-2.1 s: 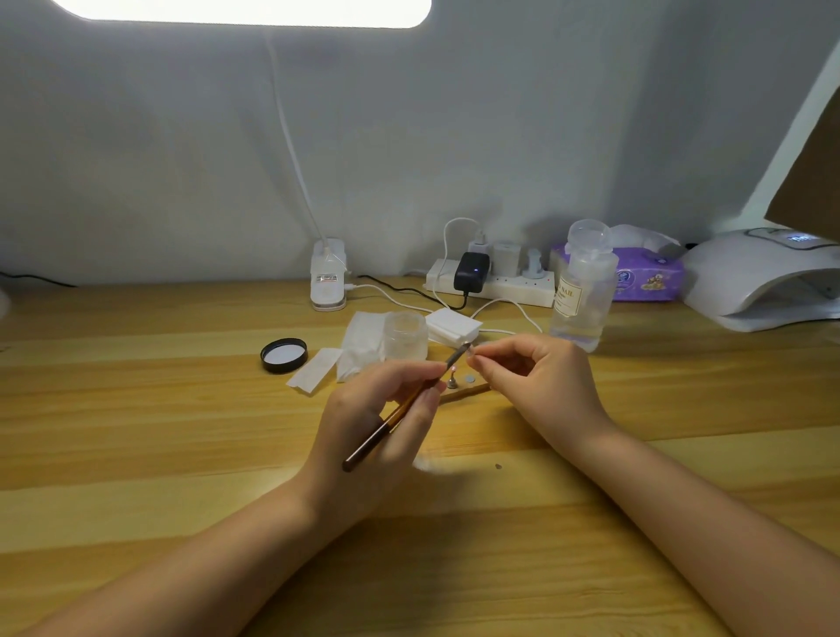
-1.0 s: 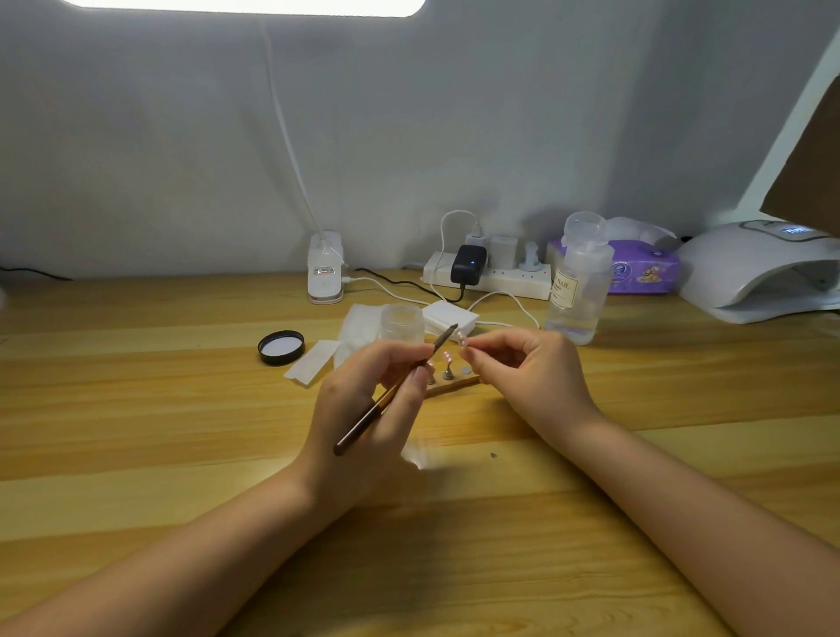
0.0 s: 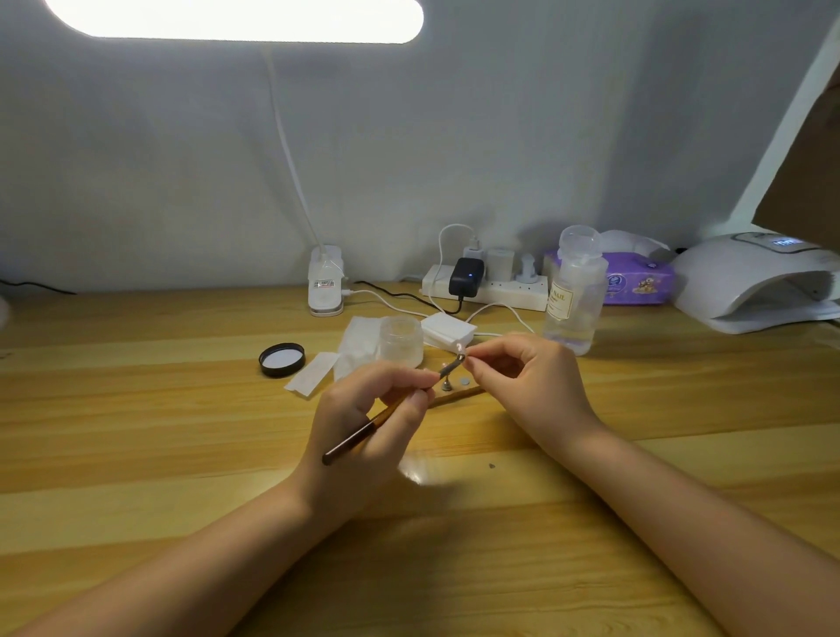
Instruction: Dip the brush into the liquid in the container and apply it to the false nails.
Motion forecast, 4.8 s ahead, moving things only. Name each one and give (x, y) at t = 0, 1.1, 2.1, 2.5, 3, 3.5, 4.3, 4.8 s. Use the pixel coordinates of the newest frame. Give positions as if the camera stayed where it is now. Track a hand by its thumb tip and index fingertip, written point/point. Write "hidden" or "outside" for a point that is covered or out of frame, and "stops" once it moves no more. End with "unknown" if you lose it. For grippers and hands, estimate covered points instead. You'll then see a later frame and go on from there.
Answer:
brown nail brush: (392, 410) (386, 408) (377, 390) (385, 397) (390, 397) (391, 397) (387, 407) (383, 399)
left hand: (424, 388)/(439, 371) (415, 381)/(430, 378) (398, 369)/(416, 360) (411, 375)/(427, 362) (413, 383)/(430, 364) (413, 383)/(431, 364) (416, 381)/(433, 375) (407, 372)/(429, 367)

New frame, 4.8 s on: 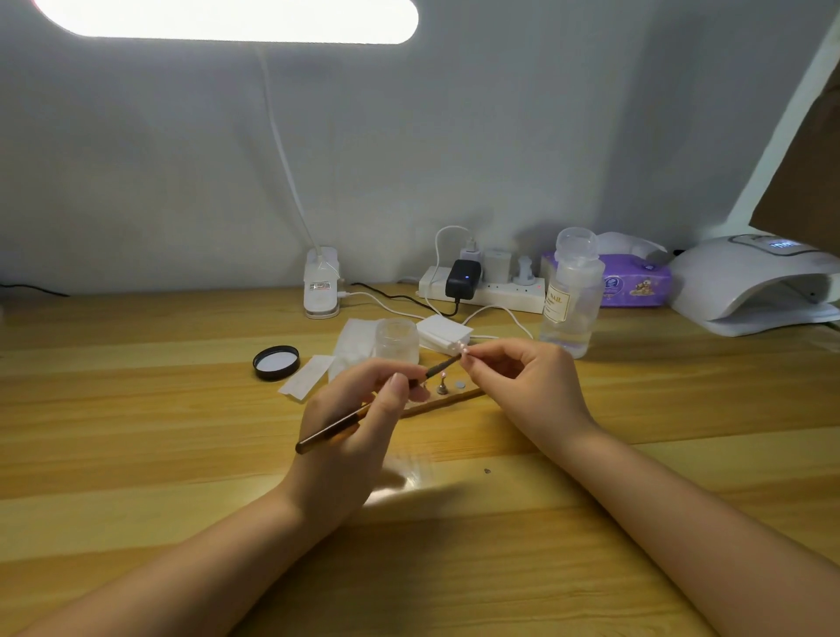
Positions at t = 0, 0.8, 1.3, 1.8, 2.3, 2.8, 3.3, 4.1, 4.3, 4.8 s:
brown nail brush: (377, 403) (375, 397) (386, 404) (404, 419) (403, 424) (404, 426) (397, 420) (396, 413) (397, 421) (392, 411)
pink false nail on metal peg: (463, 351) (475, 319) (482, 357) (471, 368) stops
left hand: (401, 376)/(424, 371) (396, 371)/(418, 355) (415, 380)/(434, 361) (436, 398)/(447, 376) (437, 402)/(452, 388) (435, 404)/(451, 393) (429, 396)/(447, 384) (426, 390)/(442, 375) (425, 392)/(445, 384) (423, 387)/(439, 371)
right hand: (465, 358)/(459, 351) (474, 329)/(473, 325) (482, 365)/(481, 361) (476, 379)/(473, 371) stops

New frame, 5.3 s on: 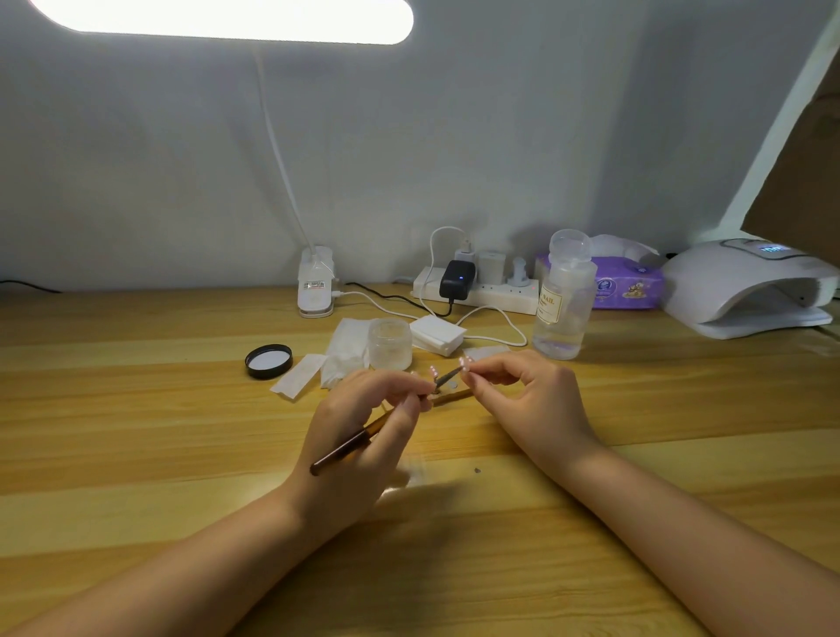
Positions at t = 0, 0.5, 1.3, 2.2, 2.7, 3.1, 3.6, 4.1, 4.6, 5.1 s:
brown nail brush: (387, 419) (387, 420) (386, 388) (390, 395) (391, 395) (384, 393) (381, 409) (393, 432) (387, 423) (387, 412)
pink false nail on metal peg: (434, 374) (434, 374) (434, 374) (450, 392) stops
left hand: (417, 393)/(436, 380) (417, 398)/(436, 383) (410, 396)/(409, 354) (419, 424)/(413, 359) (421, 424)/(413, 357) (413, 419)/(402, 355) (413, 380)/(425, 384) (425, 401)/(445, 394) (416, 391)/(438, 385) (412, 385)/(431, 370)
right hand: (469, 378)/(463, 367) (468, 377)/(463, 367) (463, 373)/(467, 374) (457, 387)/(459, 392) (456, 381)/(464, 390) (460, 382)/(461, 385) (468, 378)/(470, 384) (467, 380)/(458, 371) stops

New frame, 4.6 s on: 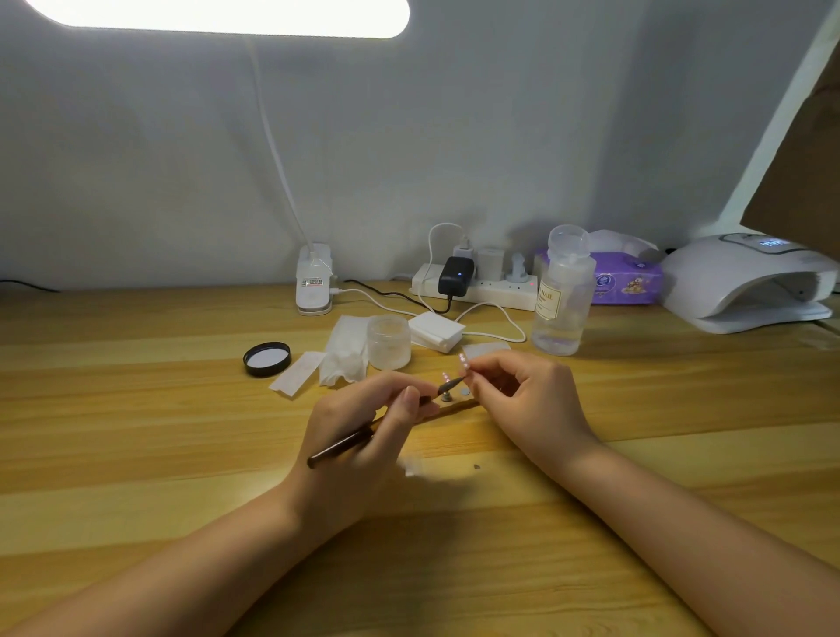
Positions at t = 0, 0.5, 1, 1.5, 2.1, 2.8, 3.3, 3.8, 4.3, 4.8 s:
brown nail brush: (386, 420) (385, 409) (375, 401) (377, 396) (383, 402) (373, 394) (331, 258) (373, 285) (375, 291) (355, 260)
pink false nail on metal peg: (465, 365) (468, 359) (464, 365) (466, 379) (475, 384) stops
pink false nail on metal peg: (446, 387) (446, 387) (446, 387) (446, 387) (453, 383) (454, 384) (485, 348) (474, 350) stops
left hand: (414, 387)/(437, 381) (411, 382)/(430, 367) (397, 372)/(416, 359) (407, 373)/(417, 359) (411, 386)/(412, 368) (400, 370)/(410, 366) (358, 260)/(366, 271) (384, 284)/(381, 303) (391, 290)/(384, 302) (370, 253)/(373, 273)
right hand: (467, 375)/(457, 367) (465, 374)/(459, 366) (461, 371)/(465, 384) (456, 382)/(471, 395) (442, 390)/(450, 389) (451, 384)/(449, 390) (471, 358)/(471, 357) (468, 363)/(463, 355) stops

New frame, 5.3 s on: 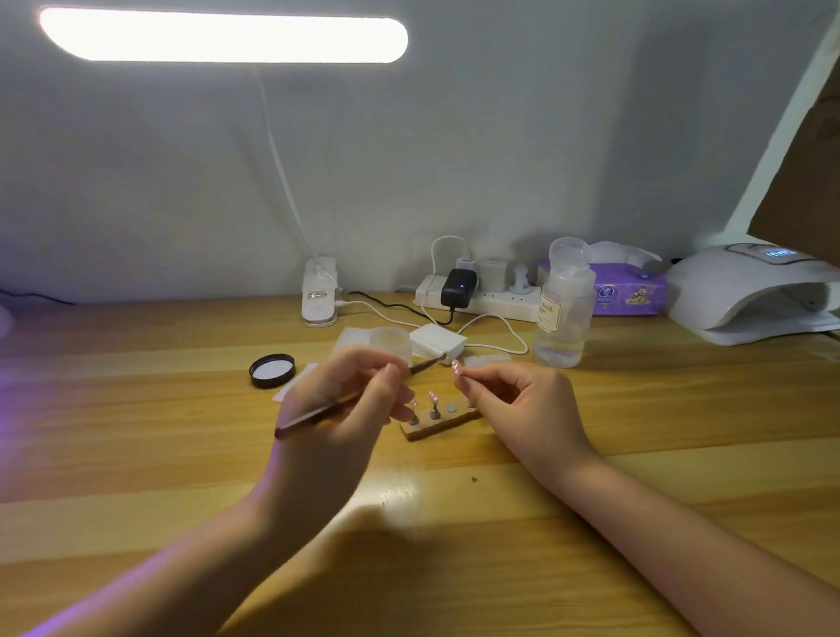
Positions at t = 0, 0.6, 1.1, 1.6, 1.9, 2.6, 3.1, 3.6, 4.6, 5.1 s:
brown nail brush: (360, 395) (383, 428) (379, 425) (372, 417) (369, 417) (366, 427) (372, 422) (389, 433) (375, 429) (369, 419)
left hand: (396, 375)/(407, 372) (416, 408)/(425, 389) (413, 404)/(426, 388) (400, 395)/(414, 388) (401, 395)/(412, 378) (395, 399)/(411, 392) (404, 404)/(411, 394) (425, 414)/(426, 389) (404, 406)/(422, 401) (398, 397)/(410, 385)
right hand: (461, 382)/(455, 369) (459, 387)/(453, 373) (458, 389)/(452, 375) (460, 389)/(452, 376) (458, 388)/(452, 375) (466, 383)/(461, 378) (466, 390)/(464, 390) (467, 390)/(462, 381) (465, 384)/(457, 379) (459, 382)/(455, 379)

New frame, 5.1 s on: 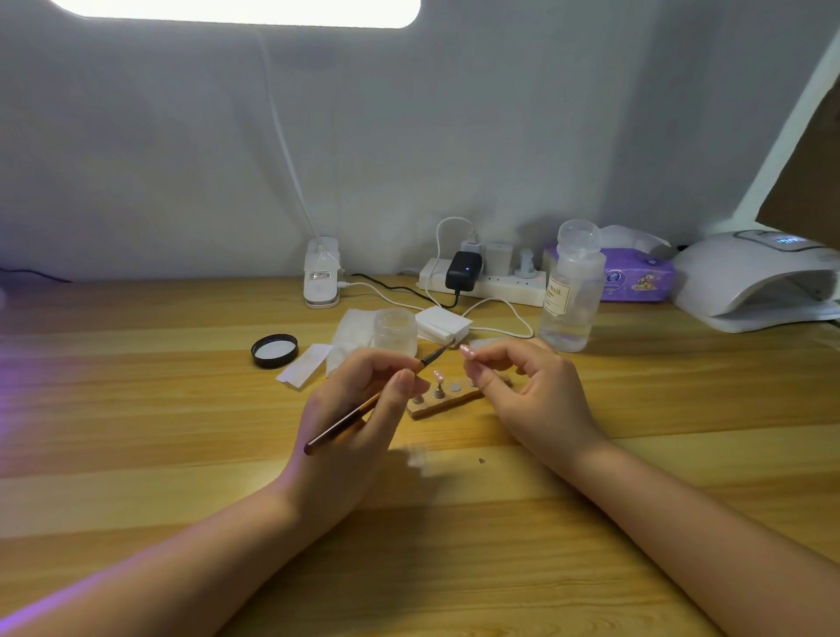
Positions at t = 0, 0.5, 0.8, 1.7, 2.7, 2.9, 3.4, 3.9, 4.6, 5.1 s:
brown nail brush: (378, 398) (380, 400) (380, 398) (390, 416) (394, 415) (390, 405) (384, 414) (379, 407) stops
left hand: (407, 375)/(419, 364) (406, 374)/(420, 374) (408, 375)/(417, 364) (423, 396)/(439, 382) (425, 391)/(444, 382) (420, 384)/(435, 366) (411, 388)/(430, 381) (404, 379)/(424, 376) (410, 384)/(429, 373) (405, 380)/(424, 372)

